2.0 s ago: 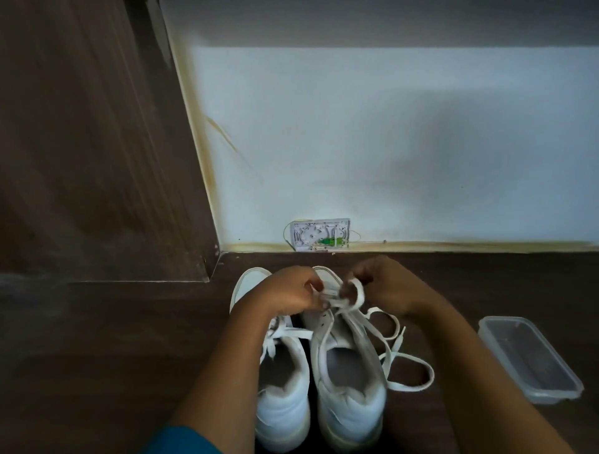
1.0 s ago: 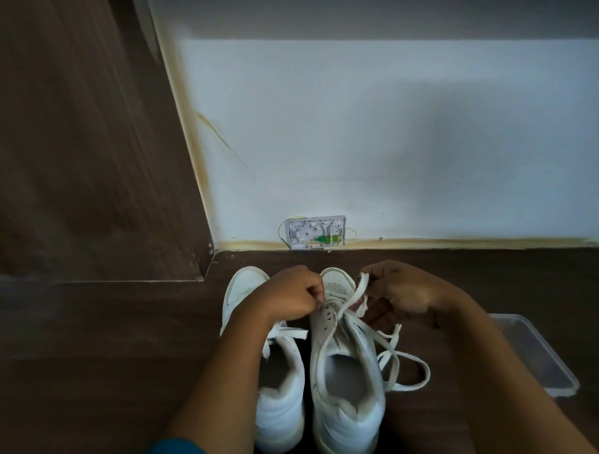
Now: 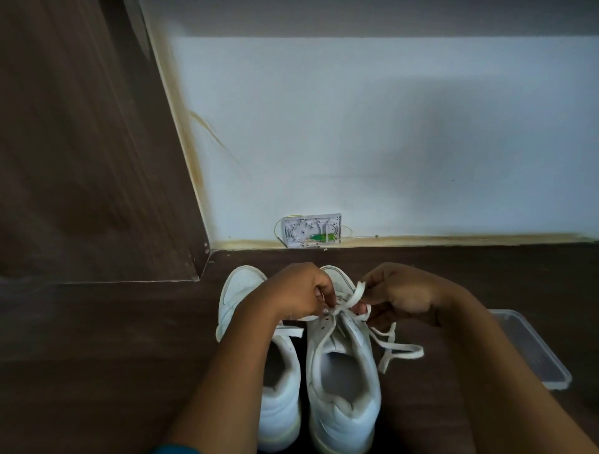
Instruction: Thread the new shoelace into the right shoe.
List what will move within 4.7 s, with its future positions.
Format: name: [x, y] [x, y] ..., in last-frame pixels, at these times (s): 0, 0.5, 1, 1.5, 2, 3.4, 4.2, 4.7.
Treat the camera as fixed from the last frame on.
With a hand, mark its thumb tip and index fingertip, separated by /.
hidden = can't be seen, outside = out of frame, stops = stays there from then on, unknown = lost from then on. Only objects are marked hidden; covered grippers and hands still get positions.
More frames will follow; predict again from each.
white shoelace: [356, 313] [351, 304] [349, 304] [334, 301] [344, 292] [353, 263] [343, 295] [349, 290]
left hand: [325, 309]/[336, 302] [335, 302]/[344, 292] [318, 291]/[325, 283] [253, 286]/[264, 281] [320, 295]/[331, 293] [328, 314]/[337, 305] [331, 270]/[338, 275] [351, 266]/[364, 256]
right hand: [358, 304]/[355, 313] [355, 305]/[348, 314] [359, 309]/[352, 316] [355, 306]/[346, 312] [346, 269]/[339, 278] [333, 267]/[328, 277] [361, 327]/[357, 321] [332, 297]/[331, 296]

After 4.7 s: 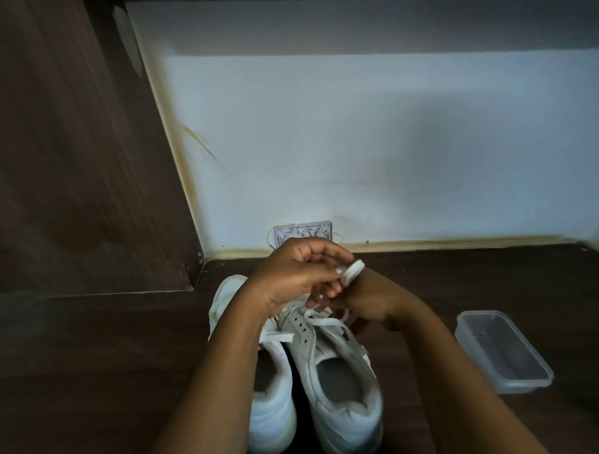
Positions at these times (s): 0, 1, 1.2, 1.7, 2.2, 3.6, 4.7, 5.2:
white sneaker, partly laced: [333, 366] [334, 366] [333, 365] [322, 365] stops
white shoelace: [337, 295] [331, 326] [332, 330] [322, 317] [273, 232] [292, 255] [324, 317] [325, 319]
left hand: [338, 272]/[351, 262] [281, 300]/[279, 300] [282, 298]/[282, 287] [319, 247]/[306, 269] [206, 179]/[205, 210] [240, 191]/[251, 197] [311, 311]/[309, 306] [306, 304]/[306, 295]
right hand: [321, 302]/[321, 302] [309, 314]/[305, 310] [318, 342]/[306, 313] [294, 293]/[290, 287] [325, 257]/[344, 265] [347, 272]/[347, 287] [330, 302]/[328, 303] [321, 303]/[322, 309]

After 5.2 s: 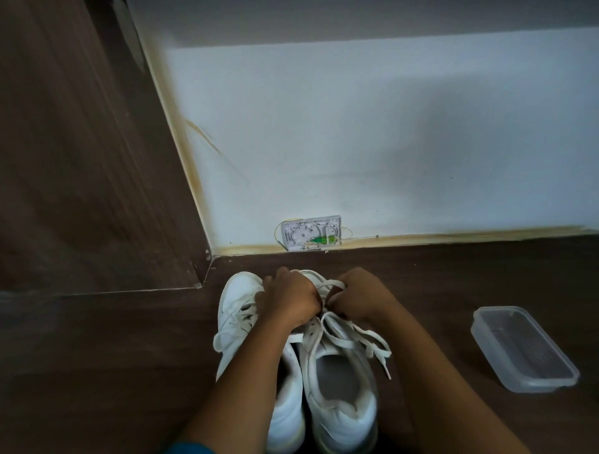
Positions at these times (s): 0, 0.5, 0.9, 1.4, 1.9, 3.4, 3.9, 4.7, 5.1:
white sneaker, partly laced: [336, 362] [335, 362] [334, 361] [335, 361] [334, 360] [337, 360] [338, 361] [324, 343] [324, 343]
white shoelace: [335, 315] [334, 316] [327, 298] [327, 296] [331, 300] [329, 307] [329, 302] [321, 290] [321, 292]
left hand: [315, 301]/[315, 291] [315, 302]/[314, 296] [305, 253]/[309, 252] [299, 245]/[305, 242] [307, 229]/[315, 255] [311, 309]/[316, 306] [317, 310]/[321, 302] [312, 282]/[315, 284] [311, 280]/[313, 278]
right hand: [331, 300]/[333, 306] [332, 304]/[332, 307] [339, 303]/[332, 305] [307, 276]/[309, 278] [328, 288]/[319, 278] [309, 283]/[319, 286] [312, 280]/[325, 287] [322, 291]/[329, 296] [324, 284]/[319, 289]

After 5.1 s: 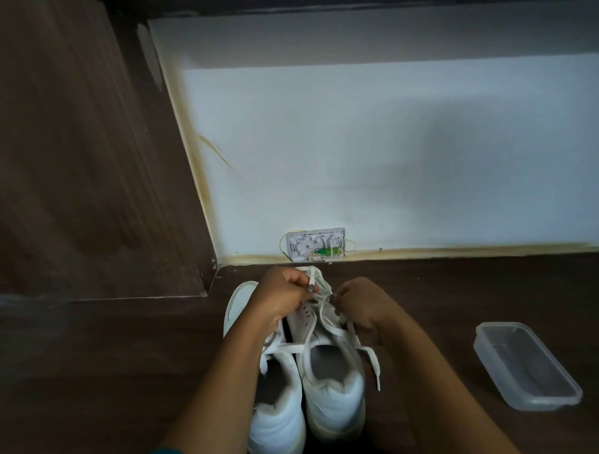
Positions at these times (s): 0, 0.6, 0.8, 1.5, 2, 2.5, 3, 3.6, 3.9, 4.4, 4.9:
white shoelace: [325, 303] [338, 290] [329, 290] [310, 290] [315, 286] [304, 297] [305, 289] [315, 288] [317, 291] stops
left hand: [316, 291]/[317, 290] [337, 302]/[338, 271] [338, 253]/[340, 252] [308, 232]/[326, 242] [303, 236]/[307, 243] [284, 288]/[289, 259] [304, 277]/[294, 291] [312, 292]/[312, 293] [309, 293]/[309, 297] [310, 301]/[312, 305] [310, 300]/[317, 301]
right hand: [328, 295]/[322, 300] [336, 249]/[330, 240] [333, 256]/[338, 247] [294, 261]/[305, 269] [326, 250]/[325, 257] [320, 273]/[319, 273] [320, 289]/[316, 286] [320, 312]/[324, 312] [321, 311]/[334, 312] [334, 294]/[334, 301] [333, 299]/[331, 304]

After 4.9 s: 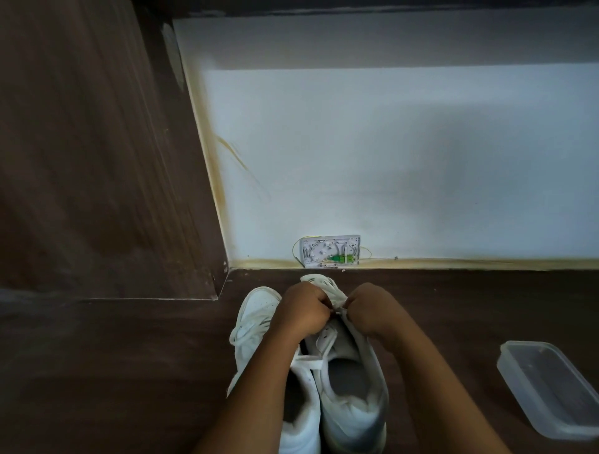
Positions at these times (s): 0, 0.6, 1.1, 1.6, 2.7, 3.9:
white shoelace: [337, 301] [344, 299] [346, 279] [346, 269] [345, 278] [342, 298]
left hand: [325, 309]/[332, 310] [337, 303]/[348, 298] [345, 246]/[356, 251] [336, 296]/[351, 301] [328, 240]/[347, 245] [329, 309]/[329, 315]
right hand: [349, 309]/[346, 314] [350, 304]/[347, 302] [345, 295]/[345, 297] [351, 267]/[338, 261] [332, 287]/[339, 298] [350, 307]/[346, 306]

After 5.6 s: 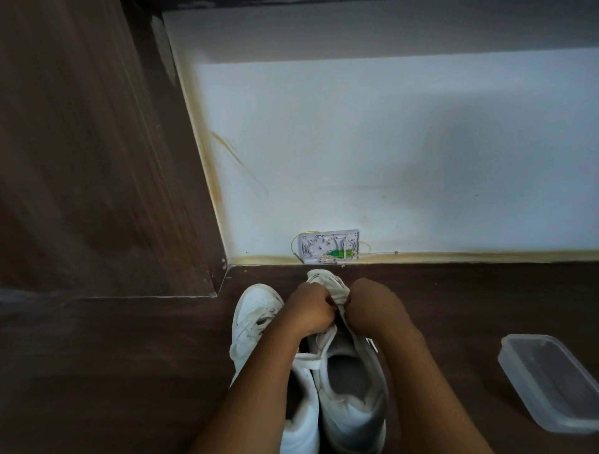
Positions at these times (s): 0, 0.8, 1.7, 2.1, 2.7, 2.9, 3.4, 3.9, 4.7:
white shoelace: [339, 295] [350, 302] [361, 282] [382, 280] [362, 276] [378, 236] [351, 301] [367, 315] [354, 324]
left hand: [327, 305]/[327, 315] [322, 295]/[330, 291] [334, 300]/[337, 296] [330, 248]/[327, 272] [323, 246]/[334, 259] [308, 245]/[321, 258] [317, 300]/[319, 292] [349, 289]/[366, 287] [323, 315]/[321, 316]
right hand: [347, 303]/[352, 301] [366, 295]/[373, 304] [368, 231]/[378, 245] [416, 209]/[422, 230] [376, 227]/[383, 249] [437, 206]/[432, 219] [344, 266]/[348, 270] [360, 257]/[357, 249] [342, 293]/[337, 296]

